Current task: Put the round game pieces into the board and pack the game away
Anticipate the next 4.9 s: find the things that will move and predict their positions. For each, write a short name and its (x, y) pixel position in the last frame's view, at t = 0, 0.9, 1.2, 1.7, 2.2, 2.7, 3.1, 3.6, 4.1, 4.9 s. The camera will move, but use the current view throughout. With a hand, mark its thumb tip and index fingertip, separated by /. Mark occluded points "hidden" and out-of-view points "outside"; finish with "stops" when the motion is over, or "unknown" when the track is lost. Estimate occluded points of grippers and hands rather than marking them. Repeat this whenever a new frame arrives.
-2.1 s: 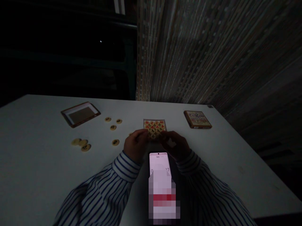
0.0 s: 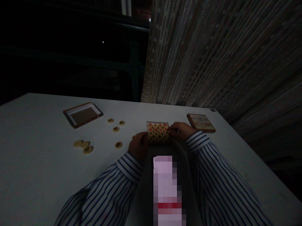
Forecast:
right hand: (170, 133)/(167, 130) (171, 135)/(166, 132) (171, 135)/(166, 131) (173, 142)/(169, 129) (172, 144)/(169, 132) stops

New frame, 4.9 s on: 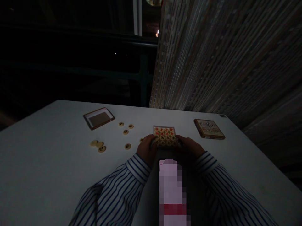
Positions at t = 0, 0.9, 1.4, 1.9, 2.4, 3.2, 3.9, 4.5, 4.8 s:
round wooden chess piece: (94, 143) (94, 143) (94, 143) (94, 143) (94, 143) (84, 136) (86, 136) (90, 136) (105, 132)
left hand: (154, 143)/(156, 137) (112, 134)/(115, 130) (87, 135)/(90, 133) (93, 144)/(96, 137) (94, 145)/(98, 139) (80, 135)/(85, 132) (81, 134)/(85, 133) (84, 136)/(87, 134) (87, 136)/(90, 134)
right hand: (177, 148)/(174, 136) (167, 135)/(166, 130) (135, 131)/(135, 128) (107, 139)/(109, 136) (104, 140)/(107, 138) (103, 139)/(105, 136) (91, 139)/(90, 134) (90, 139)/(91, 134) (103, 134)/(106, 131)

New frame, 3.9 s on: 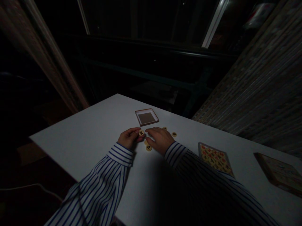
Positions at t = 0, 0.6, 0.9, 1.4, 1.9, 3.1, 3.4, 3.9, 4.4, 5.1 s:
round wooden chess piece: (142, 132) (145, 133) (154, 133) (155, 137) stops
round wooden chess piece: (147, 143) (147, 143) (147, 143) (147, 143) (148, 143) (144, 133) (143, 132) (144, 134) (144, 134) (150, 137)
left hand: (140, 130)/(140, 129) (143, 132)/(142, 131) (142, 133)/(142, 131) (143, 136)/(145, 134) (146, 141)/(149, 138) (145, 133)/(145, 132) (143, 131)/(143, 130) (142, 132)/(143, 129) (147, 139)/(145, 131) (151, 142)/(151, 134)
right hand: (147, 137)/(145, 132) (146, 137)/(145, 132) (154, 135)/(154, 132) (155, 138)/(157, 137) (157, 138)/(159, 136) (155, 137)/(154, 134) (156, 138)/(154, 134) (155, 138)/(154, 135) (157, 139)/(156, 135) (167, 141)/(165, 136)

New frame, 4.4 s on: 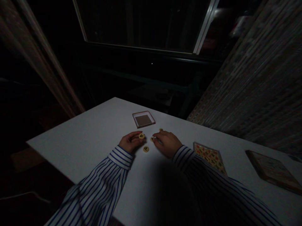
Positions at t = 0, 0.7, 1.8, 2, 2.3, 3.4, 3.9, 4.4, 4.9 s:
round wooden chess piece: (142, 136) (148, 139) (176, 145) (184, 148) (195, 151) (224, 155) (224, 159) (223, 157) (223, 156)
left hand: (144, 141)/(142, 133) (148, 143)/(148, 136) (175, 148)/(174, 141) (182, 151)/(182, 142) (192, 155)/(192, 146) (220, 158)/(221, 151) (220, 162)/(222, 154) (219, 160)/(217, 152) (218, 157)/(216, 151)
right hand: (154, 140)/(152, 136) (163, 142)/(161, 137) (205, 151)/(199, 145) (213, 154)/(206, 147) (219, 155)/(213, 149) (227, 152)/(223, 152) (225, 157)/(222, 157) (224, 155)/(222, 154) (225, 157)/(219, 151)

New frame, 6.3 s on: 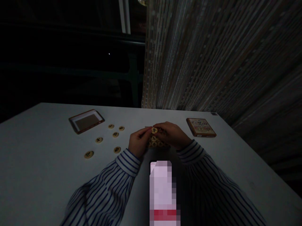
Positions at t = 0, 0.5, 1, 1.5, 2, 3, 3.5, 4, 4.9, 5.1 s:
round wooden chess piece: (154, 130) (157, 128) (164, 125) (164, 127) (166, 131) stops
left hand: (152, 130)/(153, 128) (145, 129)/(146, 128) (146, 134)/(149, 131) (147, 136)/(149, 132) (146, 136)/(149, 132) (146, 136)/(150, 133) stops
right hand: (155, 134)/(152, 128) (159, 133)/(156, 126) (166, 128)/(164, 122) (166, 130)/(164, 126) (166, 133)/(164, 129) (166, 133)/(162, 131) (166, 134)/(163, 131) (166, 134)/(163, 132) (167, 131)/(164, 132) (167, 131)/(164, 131)

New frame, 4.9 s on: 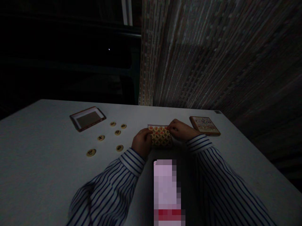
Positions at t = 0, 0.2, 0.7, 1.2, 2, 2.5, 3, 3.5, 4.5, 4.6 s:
round wooden chess piece: hidden hidden hidden hidden (135, 141) (136, 141) (137, 141) (136, 138) (143, 134) (145, 132)
left hand: (149, 135)/(153, 133) (149, 135)/(153, 133) (150, 134)/(153, 133) (137, 127)/(138, 122) (124, 135)/(124, 129) (136, 145)/(138, 135) (137, 144)/(139, 136) (137, 141)/(137, 132) (148, 136)/(145, 131) (151, 134)/(148, 129)
right hand: (170, 130)/(167, 130) (170, 130)/(167, 129) (171, 129)/(168, 128) (179, 132)/(175, 128) (182, 135)/(179, 132) (176, 140)/(172, 137) (172, 144)/(169, 140) (173, 144)/(169, 140) (174, 142)/(171, 139) (175, 142)/(172, 139)

